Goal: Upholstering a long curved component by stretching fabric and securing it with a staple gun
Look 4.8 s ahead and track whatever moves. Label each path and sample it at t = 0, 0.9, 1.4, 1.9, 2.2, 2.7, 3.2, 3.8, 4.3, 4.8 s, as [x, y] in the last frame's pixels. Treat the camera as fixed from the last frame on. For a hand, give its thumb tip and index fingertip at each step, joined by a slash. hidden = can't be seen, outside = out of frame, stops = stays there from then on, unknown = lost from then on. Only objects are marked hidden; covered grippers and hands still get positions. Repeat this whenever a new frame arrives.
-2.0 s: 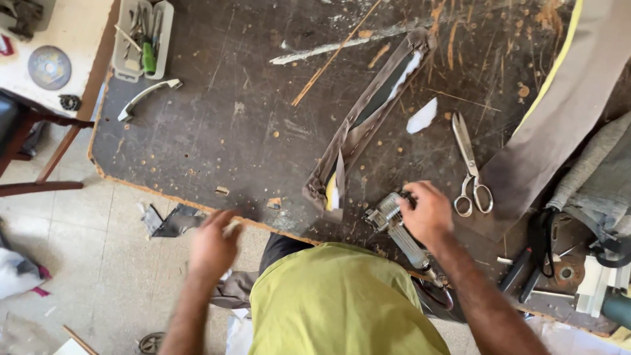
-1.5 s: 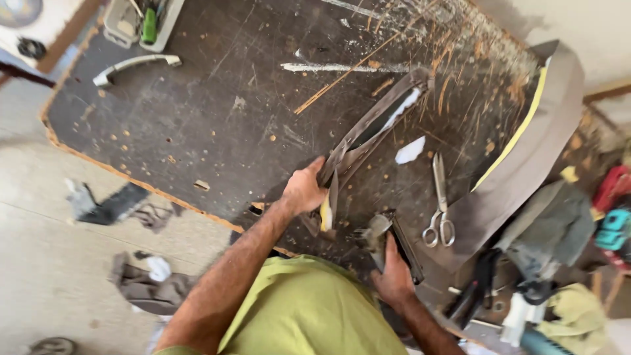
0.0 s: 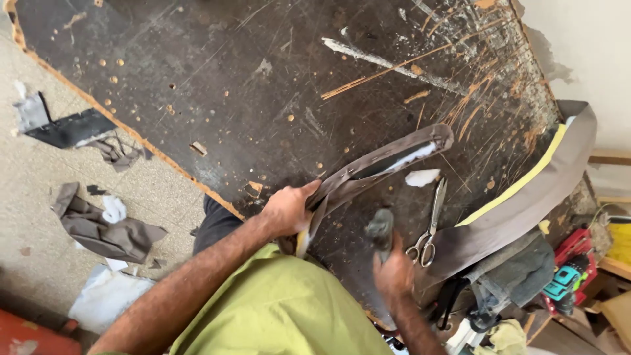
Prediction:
long curved fabric-covered component: [363, 173] [402, 164] [404, 181] [344, 173] [338, 185] [336, 193] [337, 192] [336, 192] [340, 196] [351, 192]
pneumatic staple gun: [382, 237] [449, 275] [449, 275] [379, 249] [380, 233] [356, 227] [355, 224] [350, 227] [380, 240] [350, 263]
left hand: [305, 212]/[319, 181] [370, 162]/[380, 149] [378, 202]/[384, 182] [319, 195]/[327, 185] [321, 203]/[319, 195] [318, 216]/[301, 209] [316, 217]/[303, 212] [314, 215]/[303, 210] [319, 212]/[300, 204] [330, 207]/[317, 200]
right hand: [377, 251]/[393, 231] [398, 170]/[374, 179] [397, 186]/[379, 186] [352, 261]/[388, 230] [375, 246]/[380, 248] [361, 242]/[368, 236] [358, 240]/[365, 235] [353, 245]/[361, 243] [374, 260]/[383, 261] [409, 241]/[420, 241]

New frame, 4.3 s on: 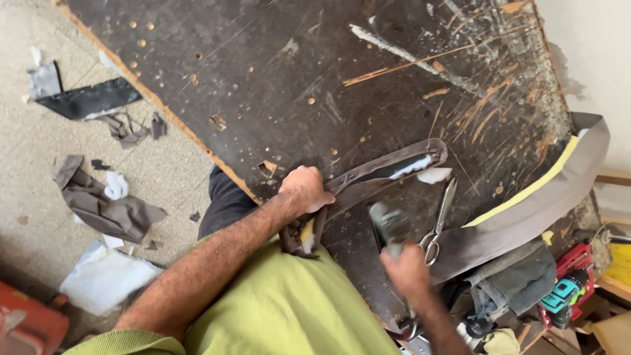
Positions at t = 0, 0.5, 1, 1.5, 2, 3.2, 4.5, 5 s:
long curved fabric-covered component: [357, 183] [365, 180] [382, 164] [416, 160] [430, 169] [429, 183] [432, 183] [438, 187]
large metal scissors: [440, 222] [442, 218] [434, 208] [427, 193] [439, 198] [436, 205] [429, 220] [422, 230]
pneumatic staple gun: [390, 233] [369, 263] stops
left hand: [333, 199]/[314, 189] [345, 195]/[331, 188] [366, 195]/[367, 178] [389, 194]/[408, 165] [405, 196]/[416, 182] [394, 212]/[403, 207] [397, 208]/[408, 198] [403, 212]/[412, 208]
right hand: [383, 253]/[391, 255] [417, 238]/[428, 239] [427, 218]/[436, 214] [418, 196]/[423, 202] [430, 201]/[435, 206] [425, 210]/[431, 214] [421, 211]/[414, 237] [433, 203]/[422, 239]

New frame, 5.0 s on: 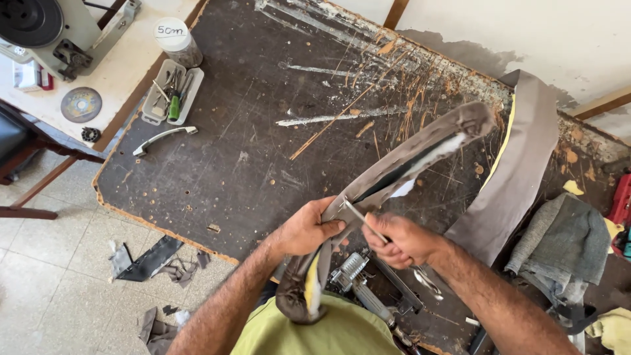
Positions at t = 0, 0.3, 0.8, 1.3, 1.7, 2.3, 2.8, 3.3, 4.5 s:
long curved fabric-covered component: [359, 195] [354, 198] [348, 191] [369, 193] [365, 190] [378, 203] [374, 206] [377, 206] [369, 190]
large metal scissors: [380, 235] [392, 225] [382, 258] [388, 231] [385, 230] [384, 241] [385, 237] [386, 230] [434, 262]
left hand: [343, 227]/[350, 221] [344, 224]/[353, 215] [336, 223]/[343, 208] [353, 225]/[364, 210] [353, 228]/[362, 213] [354, 241]/[365, 236] [353, 241]/[364, 236] [356, 243]/[365, 235] [344, 227]/[354, 203]
right hand: [371, 209]/[381, 242] [379, 218]/[378, 234] [381, 261]/[380, 271] [369, 228]/[392, 248] [370, 226]/[383, 244] [372, 242]/[377, 250] [370, 235]/[385, 245] [362, 229]/[377, 232] [487, 345]/[497, 353]

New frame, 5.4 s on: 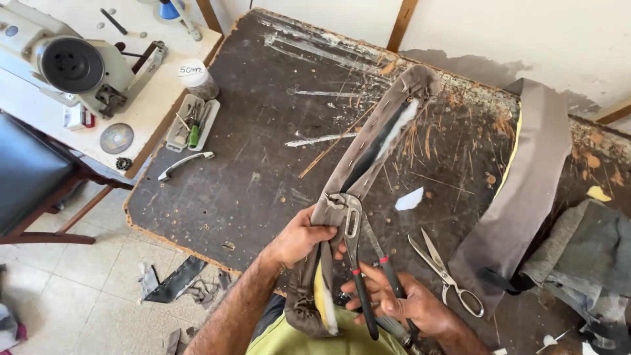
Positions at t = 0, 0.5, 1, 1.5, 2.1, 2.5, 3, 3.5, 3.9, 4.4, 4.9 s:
long curved fabric-covered component: [347, 185] [351, 186] [340, 185] [352, 188] [377, 194] [272, 169] [245, 225] [311, 249] [318, 237] [353, 213] [308, 241]
pliers with black and red handles: [365, 251] [370, 257] [376, 278] [366, 261] [375, 287] [443, 253] [469, 246] stops
left hand: [337, 230]/[340, 223] [324, 229]/[341, 209] [327, 226]/[331, 217] [339, 231]/[343, 224] [324, 222]/[336, 198] [290, 210]/[303, 205] [278, 234]/[293, 233] [282, 256]/[274, 231] [318, 282]/[306, 225] [338, 255]/[327, 228] [311, 247]/[309, 212]
right hand: [386, 302]/[358, 265] [392, 307]/[355, 288] [398, 325]/[362, 290] [388, 312]/[357, 267] [415, 318]/[365, 311] [429, 273]/[450, 274] [337, 285]/[340, 261] [391, 247]/[378, 234] [386, 221]/[398, 232] [356, 232]/[358, 215] [342, 246]/[327, 209]

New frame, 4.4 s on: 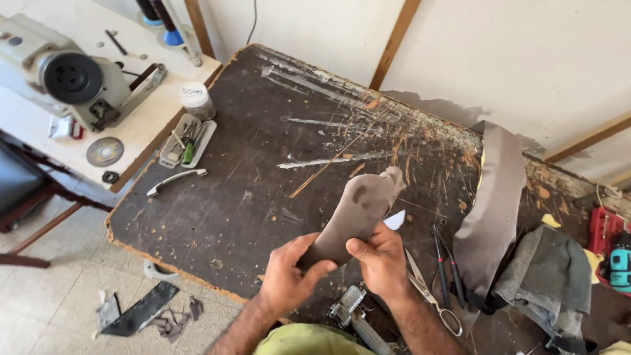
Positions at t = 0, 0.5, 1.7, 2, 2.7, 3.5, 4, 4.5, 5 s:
long curved fabric-covered component: [347, 225] [313, 244] [336, 252] [338, 246] [321, 227] [299, 208] [317, 200] [337, 211] [357, 216]
left hand: [334, 264]/[323, 240] [317, 247]/[313, 218] [351, 259]/[355, 215] [356, 236]/[356, 215] [328, 226]/[333, 211] [287, 272]/[275, 271] [264, 277]/[265, 282] [263, 272]/[259, 274] [271, 268]/[263, 272]
right hand: [350, 243]/[351, 228] [346, 246]/[327, 218] [359, 165]/[373, 206] [356, 145]/[368, 189] [339, 134]/[343, 172] [263, 237]/[278, 256] [268, 284]/[266, 264] [270, 268]/[273, 270] [272, 270]/[275, 268]

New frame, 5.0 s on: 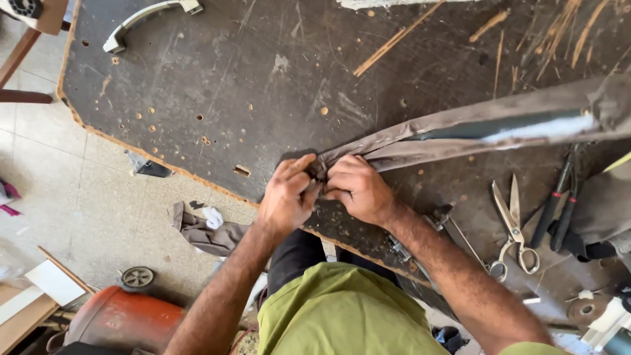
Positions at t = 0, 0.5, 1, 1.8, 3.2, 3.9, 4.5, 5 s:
long curved fabric-covered component: [473, 128] [465, 175] [466, 137] [467, 162] [461, 104] [481, 141] [473, 137] [474, 144]
pneumatic staple gun: [434, 247] [431, 244] [378, 216] [371, 208] [389, 268] [389, 268] [406, 236] [375, 223]
left hand: [318, 184]/[308, 187] [320, 180]/[311, 183] [325, 181]/[316, 190] [326, 183]/[321, 185] [352, 208]/[328, 158] [341, 190]/[335, 159] [339, 185]/[338, 159] [340, 184]/[338, 160]
right hand: [322, 193]/[326, 191] [416, 273]/[446, 234] [371, 242]/[374, 234] [369, 240]/[366, 230] [350, 202]/[352, 194] [359, 202]/[360, 195] [393, 257]/[409, 232] [374, 239]/[363, 224]

